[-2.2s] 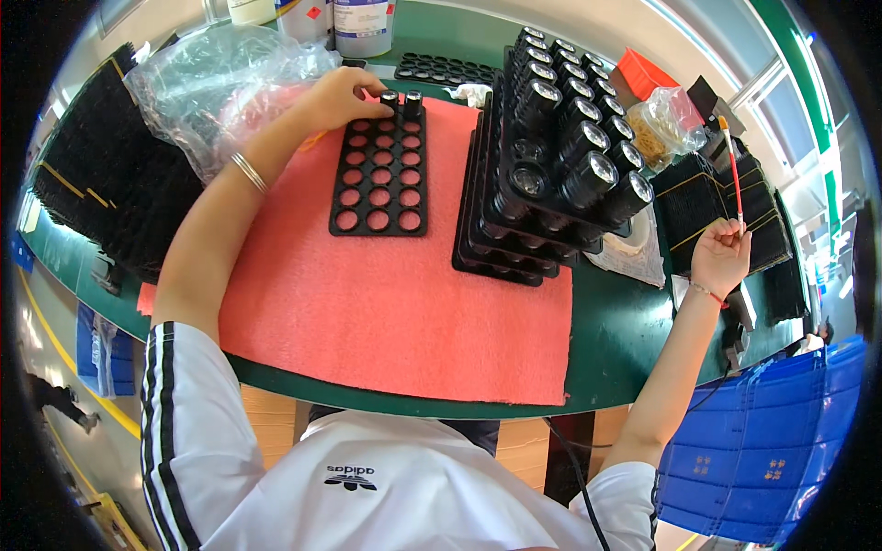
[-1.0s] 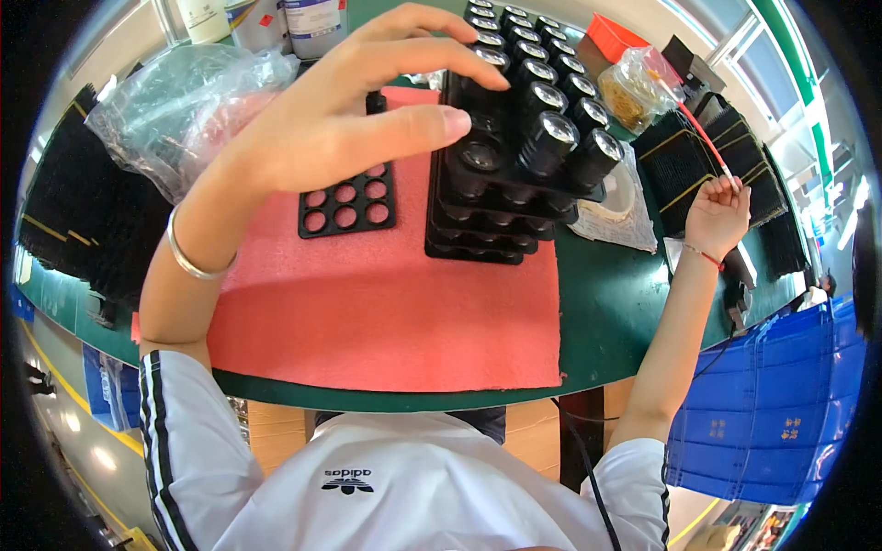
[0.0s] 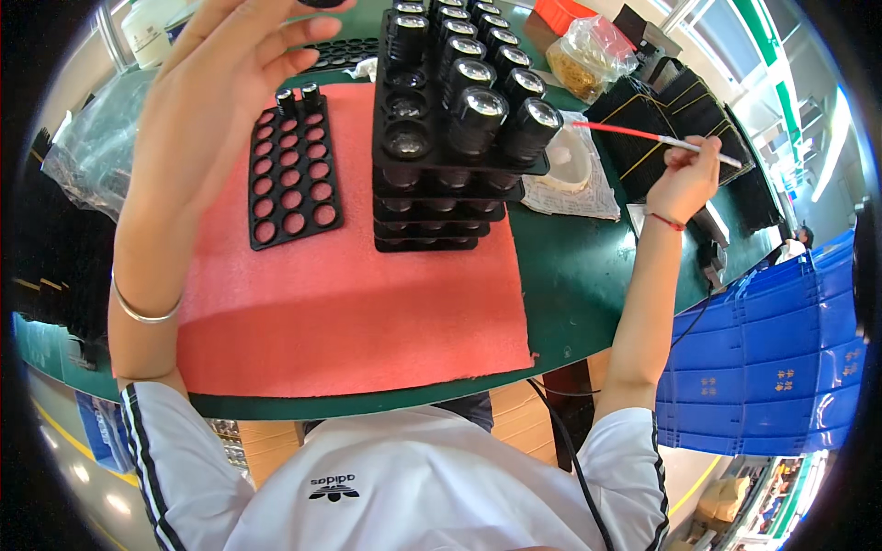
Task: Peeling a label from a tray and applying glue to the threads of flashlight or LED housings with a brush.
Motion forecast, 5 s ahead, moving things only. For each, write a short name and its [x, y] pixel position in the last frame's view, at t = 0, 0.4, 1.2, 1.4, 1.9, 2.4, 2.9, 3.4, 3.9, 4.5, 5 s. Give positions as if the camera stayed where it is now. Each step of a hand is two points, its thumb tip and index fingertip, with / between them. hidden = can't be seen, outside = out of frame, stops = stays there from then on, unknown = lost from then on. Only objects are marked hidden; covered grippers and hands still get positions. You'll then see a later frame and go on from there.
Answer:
red-handled glue brush: [653, 136] [763, 76] [688, 139] [680, 121] [700, 117] [755, 107] [819, 112] [818, 109] [811, 103] [809, 102] [805, 96]
black flashlight housing: [321, 3] outside [381, 13] [382, 11] [411, 17] [413, 14] [241, 22] [241, 47] [198, 69] [276, 93] [271, 110]
left hand: outside outside [367, 42]/[382, 7] [366, 45]/[378, 9] [363, 47]/[413, 4] [325, 46]/outside [239, 41]/[233, 17] [248, 55]/[243, 54] [210, 61]/[210, 73] [276, 106]/[278, 91] [268, 125]/[269, 105]
right hand: [717, 146]/[693, 143] [837, 184]/[827, 170] unknown

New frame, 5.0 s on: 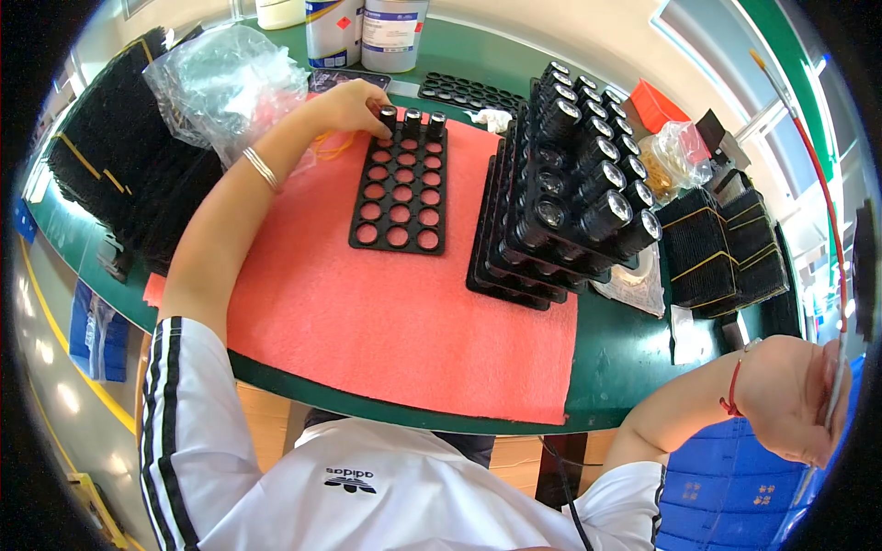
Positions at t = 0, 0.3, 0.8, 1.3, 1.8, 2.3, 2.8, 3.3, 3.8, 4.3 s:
red-handled glue brush: [836, 234] [806, 241] [704, 229] [683, 210] [774, 163] [729, 190] [728, 183] [742, 186] [824, 167] [824, 170]
black flashlight housing: [560, 118] [560, 118] [553, 111] [474, 40] [528, 95] [556, 122] [557, 116] [570, 121] [431, 112] [434, 139]
left hand: [384, 135]/[388, 116] [477, 111]/[481, 89] [541, 183]/[565, 130] [474, 32]/[495, 31] [537, 111]/[554, 99] [573, 146]/[562, 129] [568, 142]/[566, 117] [561, 131]/[579, 98] [431, 126]/[419, 102] [434, 150]/[419, 135]

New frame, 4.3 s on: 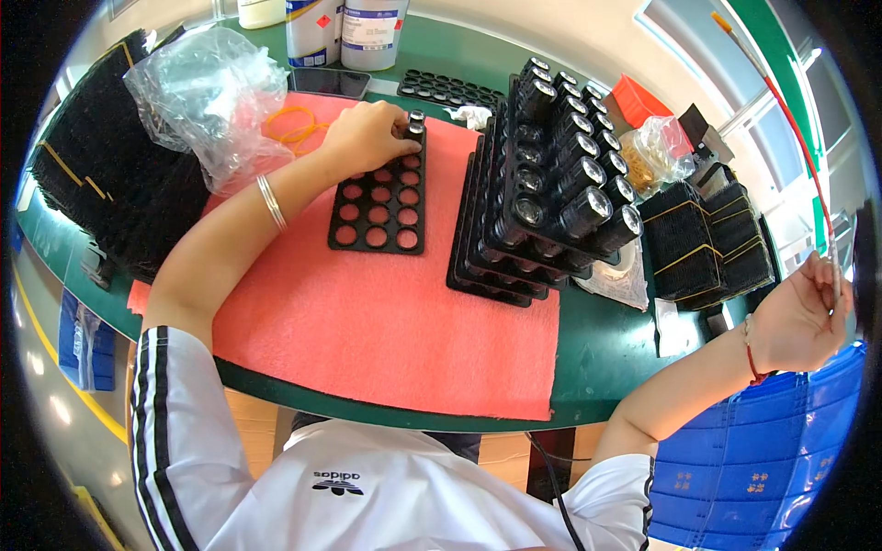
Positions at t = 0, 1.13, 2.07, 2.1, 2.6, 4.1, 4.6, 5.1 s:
red-handled glue brush: [812, 165] [676, 215] [749, 146] [762, 161] [723, 195] [815, 179] [815, 190] [776, 193]
black flashlight housing: [537, 99] [538, 94] [514, 90] [517, 94] [537, 124] [395, 113] [387, 134] hidden
left hand: [413, 147]/[398, 133] [525, 121]/[544, 80] [508, 102]/[512, 99] [509, 110]/[517, 104] [551, 157]/[542, 123] [396, 125]/[383, 103] [389, 143]/[367, 126] [481, 144]/[475, 111]
right hand: [842, 321]/[842, 283] [712, 165]/[696, 197] [809, 235]/[807, 211] [820, 256]/[819, 225] [833, 302]/[824, 281] [840, 338]/[847, 301] [840, 333]/[843, 296] [830, 260]/[824, 235]

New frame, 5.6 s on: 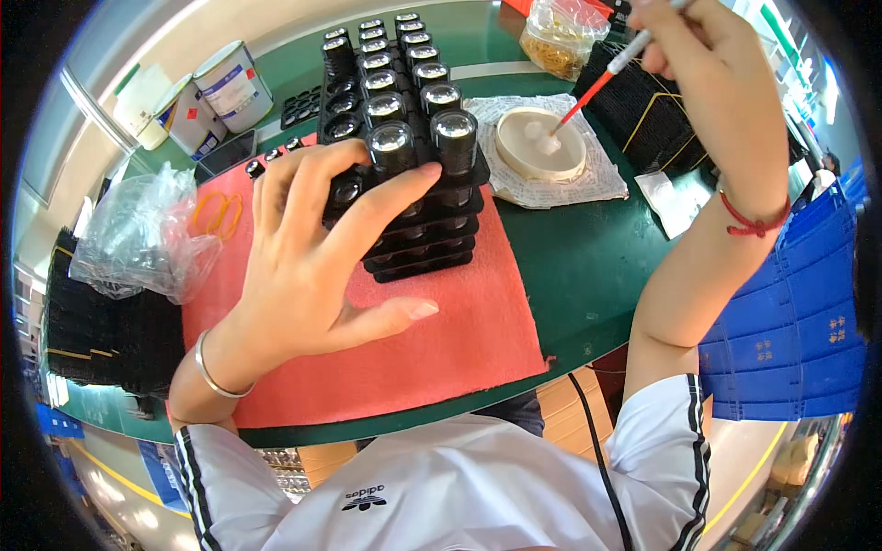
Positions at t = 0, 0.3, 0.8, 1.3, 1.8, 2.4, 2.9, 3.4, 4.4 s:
red-handled glue brush: [611, 72] [563, 77] [599, 19] outside [579, 5] outside outside outside hidden
black flashlight housing: [391, 150] [309, 134] [266, 120] [287, 105] [261, 108] [259, 107] [231, 116] [226, 108] [237, 106]
left hand: [427, 304]/[412, 178] [347, 290]/[329, 166] [253, 150]/[264, 84] [266, 154]/[290, 88] [243, 155]/[265, 100] [217, 158]/[262, 82] [223, 146]/[229, 139] [205, 141]/[238, 111] [245, 120]/[236, 109]
right hand: outside/[657, 26] [574, 12]/[599, 42] outside unknown

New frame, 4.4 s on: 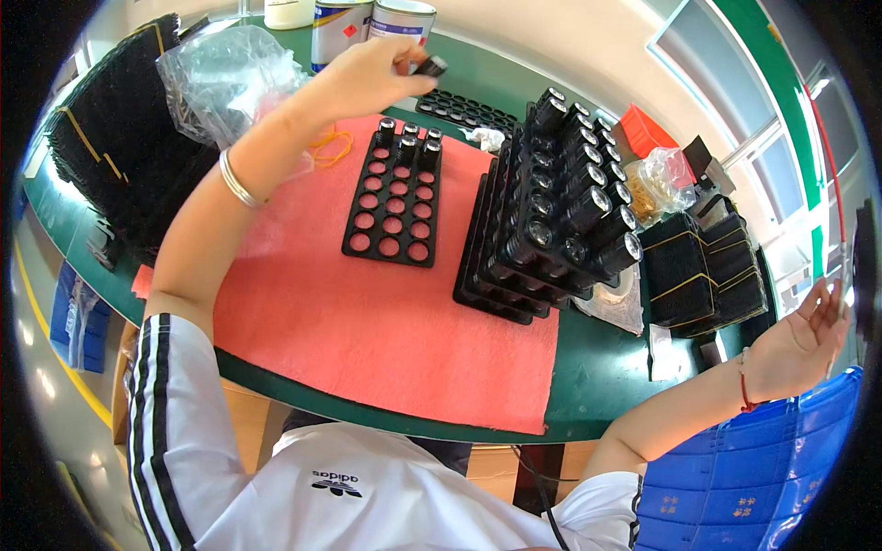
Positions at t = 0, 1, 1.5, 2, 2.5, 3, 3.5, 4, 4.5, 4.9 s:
red-handled glue brush: [835, 186] hidden hidden hidden [670, 246] [655, 236] [715, 263] [714, 319] [586, 306] [580, 302]
black flashlight housing: [430, 69] [382, 145] stops
black flashlight housing: [587, 208] [587, 208] [587, 208] [586, 201] [527, 187] [424, 265] [427, 263] [437, 264] [434, 259] [430, 258]
left hand: [428, 86]/[419, 68] [381, 102]/[367, 93] [512, 244]/[533, 194] [555, 325]/[575, 219] [498, 292]/[512, 185] [404, 267]/[408, 259] [420, 278]/[432, 255] [445, 288]/[437, 262] [443, 284]/[433, 260] [440, 282]/[427, 261]

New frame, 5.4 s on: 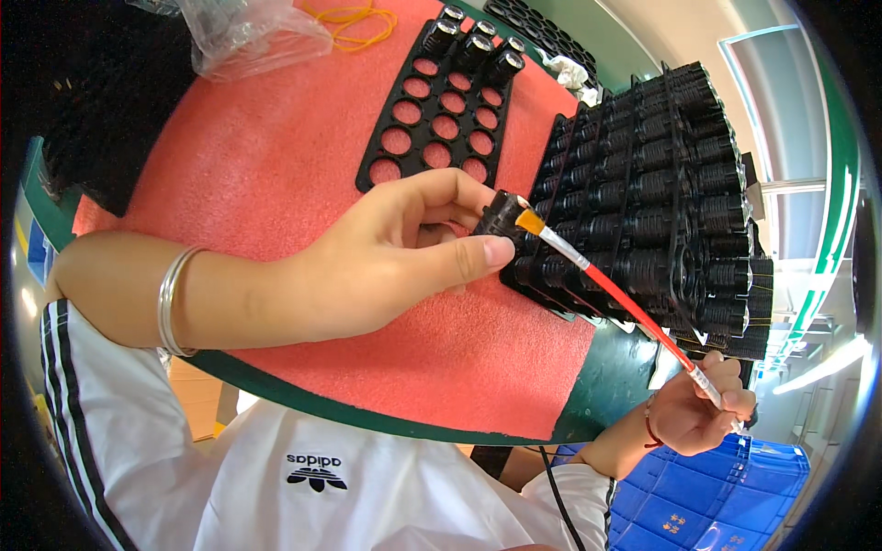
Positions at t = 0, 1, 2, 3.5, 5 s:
red-handled glue brush: [639, 314] [794, 325] [784, 315] [714, 324] [653, 329]
black flashlight housing: [500, 223] [521, 236] [506, 89] stops
black flashlight housing: [738, 215] [738, 215] [738, 215] [494, 314] [521, 325]
left hand: [511, 253]/[507, 228] [484, 264]/[510, 210] [531, 73]/[503, 42] [506, 350]/[509, 318] [540, 370]/[532, 331]
right hand: [732, 423]/[722, 402] [759, 368]/[772, 337] [751, 339]/[766, 312] [769, 362]/[755, 354] [769, 345]/[752, 345]

